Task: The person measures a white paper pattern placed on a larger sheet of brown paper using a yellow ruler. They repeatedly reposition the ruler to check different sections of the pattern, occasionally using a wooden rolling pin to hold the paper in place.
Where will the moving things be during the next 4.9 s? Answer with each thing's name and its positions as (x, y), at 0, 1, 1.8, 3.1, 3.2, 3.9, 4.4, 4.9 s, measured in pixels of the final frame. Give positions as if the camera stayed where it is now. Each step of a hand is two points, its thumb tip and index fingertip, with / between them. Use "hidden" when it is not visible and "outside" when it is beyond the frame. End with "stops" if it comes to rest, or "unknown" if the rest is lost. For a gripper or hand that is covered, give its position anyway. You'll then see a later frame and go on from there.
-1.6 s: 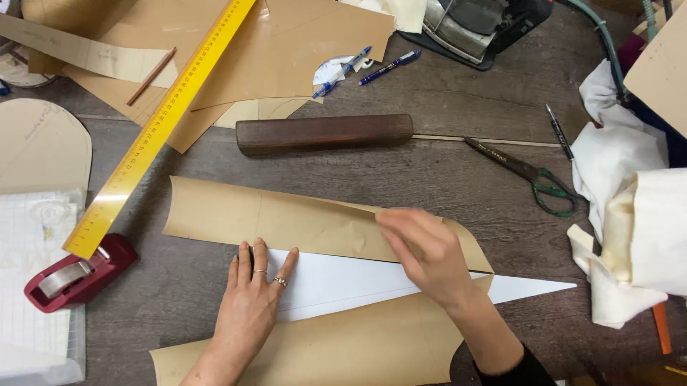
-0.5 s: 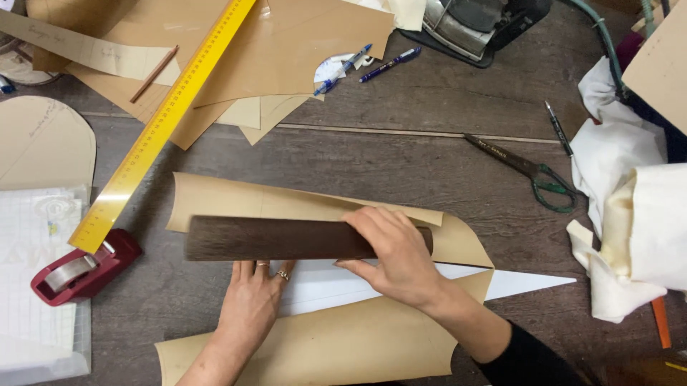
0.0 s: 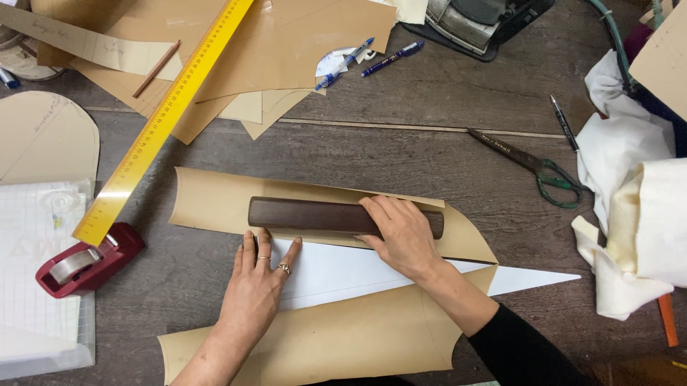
yellow ruler: (171, 109) (171, 109) (175, 109) (423, 328) (368, 323) (318, 291) (315, 290) (309, 294)
brown paper pattern piece: (335, 336) (335, 336) (335, 336) (335, 336) (335, 336) (335, 336) (323, 317) (321, 325)
left hand: (267, 275)/(296, 241) (267, 276)/(297, 240) (276, 281)/(293, 245) (301, 280)/(295, 248) (302, 281)/(294, 250) (306, 291)/(299, 241) (296, 293)/(295, 242) (288, 294)/(288, 249)
right hand: (359, 237)/(363, 203) (364, 244)/(364, 206) (200, 98)/(160, 85) (394, 346)/(392, 310) (352, 341)/(351, 306) (483, 275)/(482, 266) (488, 273)/(486, 278) (480, 277)/(484, 290)

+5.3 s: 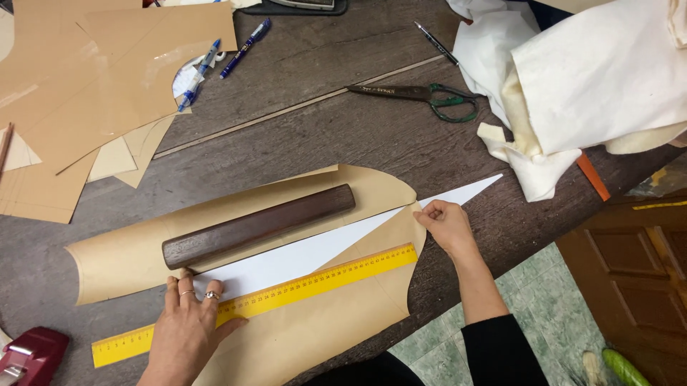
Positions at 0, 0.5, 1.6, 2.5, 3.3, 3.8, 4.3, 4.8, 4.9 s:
brown paper pattern piece: (295, 325) (296, 325) (337, 326) (341, 327) stops
left hand: (242, 321)/(215, 286) (242, 320)/(211, 287) (365, 248)/(377, 219) (369, 251)/(384, 222) stops
right hand: (416, 213)/(425, 222) (427, 205)/(424, 202) (414, 209)/(421, 215) (418, 205)/(423, 213) (419, 207)/(425, 213) (419, 207)/(424, 214) (420, 209)/(424, 211) (409, 212)/(404, 205) (409, 214)/(401, 206)

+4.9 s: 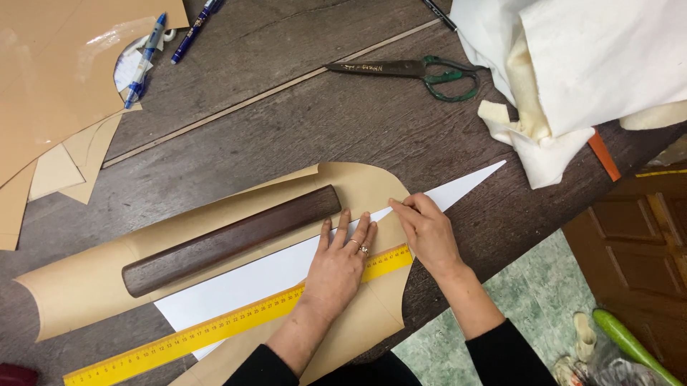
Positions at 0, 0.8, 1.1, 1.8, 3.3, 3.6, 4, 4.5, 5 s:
brown paper pattern piece: (336, 329) (267, 358) stops
left hand: (358, 257)/(373, 227) (241, 311)/(231, 278) (160, 333)/(148, 305) (157, 303)/(111, 275) (231, 341)/(210, 310) (230, 340)/(209, 310) (231, 339)/(211, 309) (223, 329)/(194, 298) (225, 329)/(196, 296)

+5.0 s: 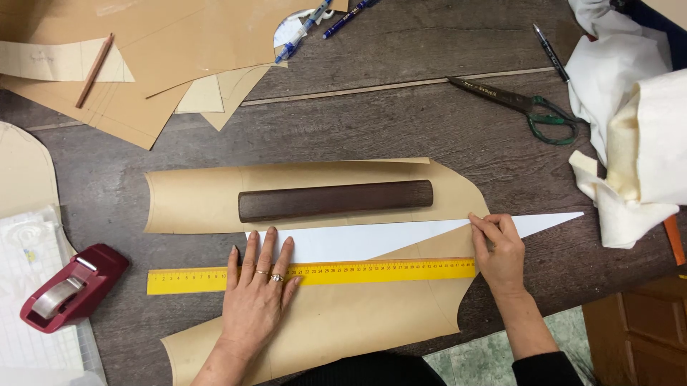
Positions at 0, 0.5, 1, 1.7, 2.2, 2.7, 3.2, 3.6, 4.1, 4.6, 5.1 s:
left hand: (299, 278)/(289, 239) (301, 276)/(290, 239) (301, 275)/(289, 239) (303, 275)/(288, 238) (251, 275)/(269, 236) (270, 287)/(281, 253) (292, 289)/(288, 255) (287, 286)/(284, 255) (283, 285)/(281, 254) (278, 281)/(275, 247) (246, 281)/(252, 253)
right hand: (476, 227)/(472, 213) (475, 227)/(470, 214) (447, 243)/(451, 223) (439, 248)/(439, 225) (438, 247)/(437, 226) (437, 247)/(438, 226) stops

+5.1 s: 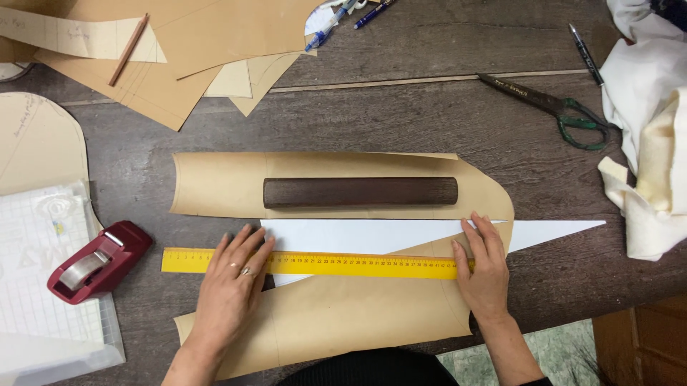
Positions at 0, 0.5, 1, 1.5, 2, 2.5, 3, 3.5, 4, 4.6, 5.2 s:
yellow ruler: (323, 264) (322, 262) (322, 262) (322, 262) (322, 262) (325, 263) (325, 262) (326, 262) (329, 262) (391, 274) (557, 159)
left hand: (265, 266)/(273, 239) (279, 295)/(280, 276) (261, 292)/(262, 279) (254, 294)/(257, 287) (261, 298)/(261, 296) (261, 279)/(260, 267) (281, 273)/(296, 241) (278, 266)/(298, 239) (295, 268)/(297, 240) (299, 269)/(296, 240) (301, 270)/(293, 238)
right hand: (458, 243)/(463, 221) (458, 242)/(464, 219) (457, 241)/(463, 219) (458, 239)/(465, 218) (451, 241)/(455, 220) (454, 246)/(459, 224) (525, 236)/(526, 221) (451, 279)/(449, 261) (436, 279)/(412, 251) (477, 290)/(472, 268) (599, 269)/(616, 245)

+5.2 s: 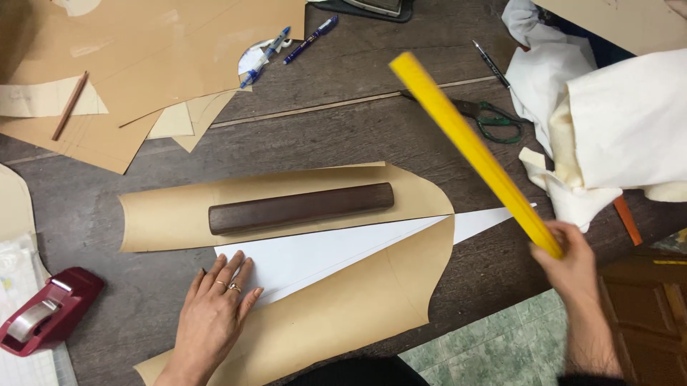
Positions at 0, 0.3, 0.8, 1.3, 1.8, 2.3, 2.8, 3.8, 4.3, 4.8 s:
yellow ruler: (480, 157) (417, 138) (398, 128) stops
brown paper pattern piece: (303, 320) (303, 320) (303, 320) (303, 320) (304, 331) (312, 326) (331, 347) (310, 340) (302, 337) (302, 337)
left hand: (258, 293)/(247, 263) (256, 295)/(247, 262) (259, 294)/(249, 261) (258, 291)/(251, 260) (250, 294)/(250, 261) (254, 304)/(249, 263) (254, 303)/(249, 262) (255, 302)/(249, 263) (258, 296)/(245, 261) (261, 300)/(220, 251)
right hand: (533, 249)/(543, 225) (472, 184)/(473, 162) (394, 227)/(392, 205) (329, 274)/(317, 251) (376, 299)/(377, 273) (399, 337)/(386, 331) (418, 332)/(403, 333) (366, 319)/(355, 300) (261, 270)/(245, 252) (260, 273)/(243, 253)

